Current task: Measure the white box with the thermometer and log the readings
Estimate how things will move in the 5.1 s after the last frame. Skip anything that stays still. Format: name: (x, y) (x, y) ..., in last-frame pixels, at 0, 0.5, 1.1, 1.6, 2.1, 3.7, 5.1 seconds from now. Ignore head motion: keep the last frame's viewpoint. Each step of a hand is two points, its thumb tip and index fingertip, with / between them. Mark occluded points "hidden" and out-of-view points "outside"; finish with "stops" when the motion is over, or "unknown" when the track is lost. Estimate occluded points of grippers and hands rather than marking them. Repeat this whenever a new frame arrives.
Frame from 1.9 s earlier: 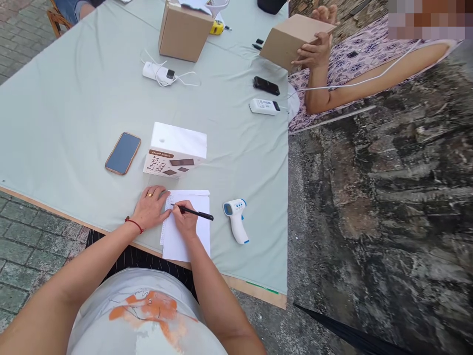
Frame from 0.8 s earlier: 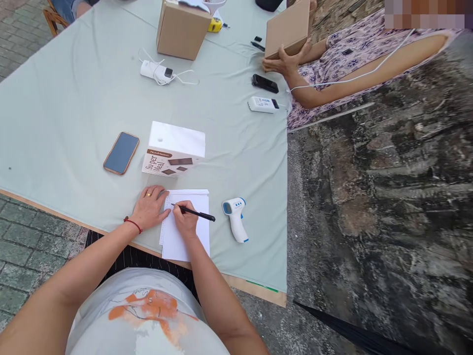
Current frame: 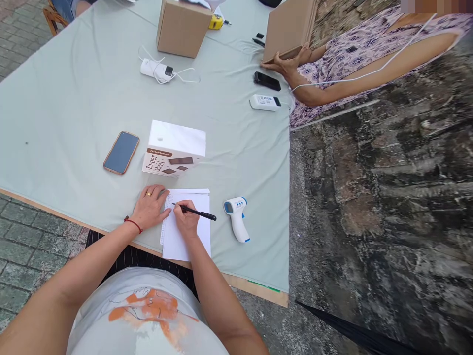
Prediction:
white and blue infrared thermometer: (237, 217) (237, 217) (237, 217) (237, 217) (237, 217) (233, 212) (195, 183)
left hand: (169, 209)/(169, 194) (169, 209)/(169, 194) (169, 208)/(169, 194) (169, 209)/(169, 194) (169, 209)/(169, 194) (157, 171)/(148, 146) (161, 166)/(155, 151)
right hand: (177, 206)/(177, 207) (177, 206)/(177, 208) (177, 207)/(176, 208) (179, 206)/(179, 207) (179, 206)/(179, 207) (225, 216)/(235, 209) (187, 173)/(183, 175)

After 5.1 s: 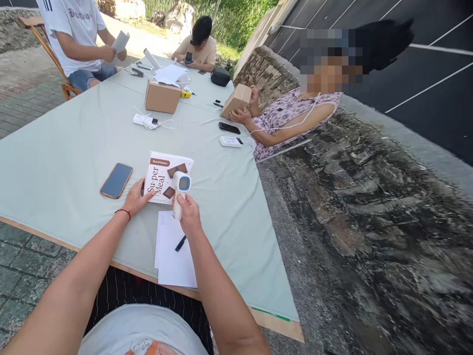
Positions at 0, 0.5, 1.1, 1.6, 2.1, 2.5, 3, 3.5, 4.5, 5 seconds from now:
white and blue infrared thermometer: (180, 193) (203, 216) (222, 232) (220, 235) stops
black pen: (183, 241) (183, 241) (183, 241) (188, 236) (204, 226) (190, 231) stops
right hand: (178, 194)/(175, 197) (192, 222)/(189, 223) (214, 240)/(220, 234) (198, 226)/(190, 228) (186, 223)/(183, 222) (172, 228)/(173, 230) stops

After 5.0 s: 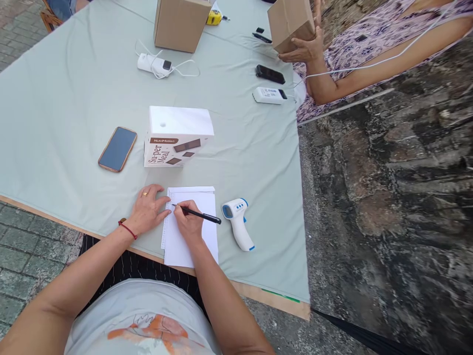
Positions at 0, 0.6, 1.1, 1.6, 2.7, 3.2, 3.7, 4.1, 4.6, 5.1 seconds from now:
white and blue infrared thermometer: (237, 222) (237, 222) (237, 222) (237, 222) (237, 222) (237, 222) (240, 201) (203, 181) (192, 183) (192, 185)
black pen: (197, 214) (200, 214) (198, 214) (199, 213) (209, 224) (193, 215) (206, 208) stops
left hand: (168, 210)/(169, 201) (168, 210)/(168, 201) (168, 210)/(168, 200) (168, 210)/(168, 200) (168, 209)/(169, 201) (152, 171)/(131, 144) (148, 153)/(141, 135) (154, 155)/(151, 143) (159, 164)/(155, 142) (158, 165)/(152, 141)
right hand: (178, 207)/(178, 210) (179, 207)/(179, 209) (179, 207)/(178, 210) (180, 207)/(179, 210) (192, 202)/(190, 197) (200, 208)/(197, 196) (220, 205)/(222, 203) (177, 177)/(168, 184) (174, 178)/(169, 186) (174, 179)/(170, 188)

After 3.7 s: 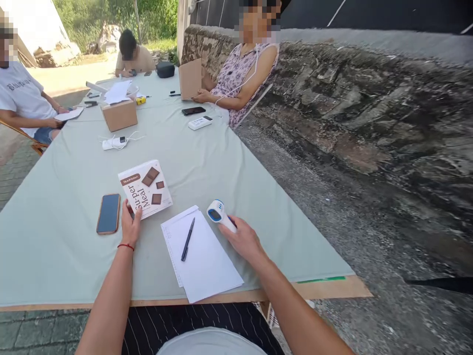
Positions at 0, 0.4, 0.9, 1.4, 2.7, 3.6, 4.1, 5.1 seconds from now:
white and blue infrared thermometer: (222, 216) (168, 221) (166, 224) (167, 225) (221, 219) (230, 231) stops
black pen: (188, 240) (188, 240) (188, 240) (188, 240) (188, 240) (215, 231) (202, 240) (196, 245)
left hand: (139, 209)/(129, 197) (143, 208)/(139, 199) (150, 214)/(141, 198) (150, 215)/(139, 197) unknown
right hand: (219, 224)/(221, 220) (163, 220)/(162, 228) (162, 222)/(165, 228) (162, 223)/(165, 230) (218, 226)/(222, 215) (191, 228)/(190, 228) (181, 240)/(182, 240) (179, 244)/(179, 245)

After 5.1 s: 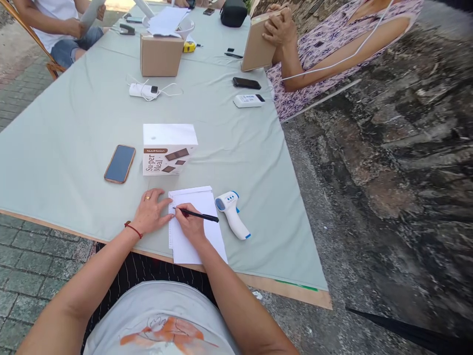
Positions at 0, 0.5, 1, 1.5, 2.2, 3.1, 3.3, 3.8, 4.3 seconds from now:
white and blue infrared thermometer: (232, 214) (232, 214) (232, 214) (232, 214) (232, 214) (232, 214) (232, 214) (232, 214) (219, 201)
black pen: (197, 214) (196, 214) (196, 214) (197, 214) (196, 214) (199, 214) (203, 217) (188, 219) (188, 219)
right hand: (177, 210)/(176, 211) (178, 210)/(176, 212) (178, 210)/(177, 211) (179, 210)/(178, 212) (179, 210)/(178, 212) (180, 210)/(179, 211) (186, 207)/(183, 207) (206, 207)/(194, 196) (212, 202)/(213, 199)

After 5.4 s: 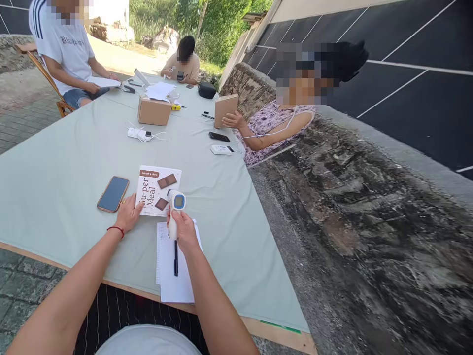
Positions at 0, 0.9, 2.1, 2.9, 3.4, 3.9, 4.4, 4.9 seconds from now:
white Super Meal box: (158, 190) (159, 188) (163, 189) (168, 190) stops
white and blue infrared thermometer: (175, 212) (196, 234) (225, 254) stops
black pen: (176, 255) (176, 255) (176, 255) (199, 258) (192, 253) (187, 252) stops
left hand: (144, 201)/(143, 197) (143, 198)/(142, 196) (146, 210)/(139, 196) (161, 246)/(162, 231) (164, 250)/(163, 234) stops
right hand: (172, 209)/(169, 214) (192, 234)/(188, 236) (198, 244)/(199, 240) (185, 241)/(181, 241) (173, 246)/(171, 247) stops

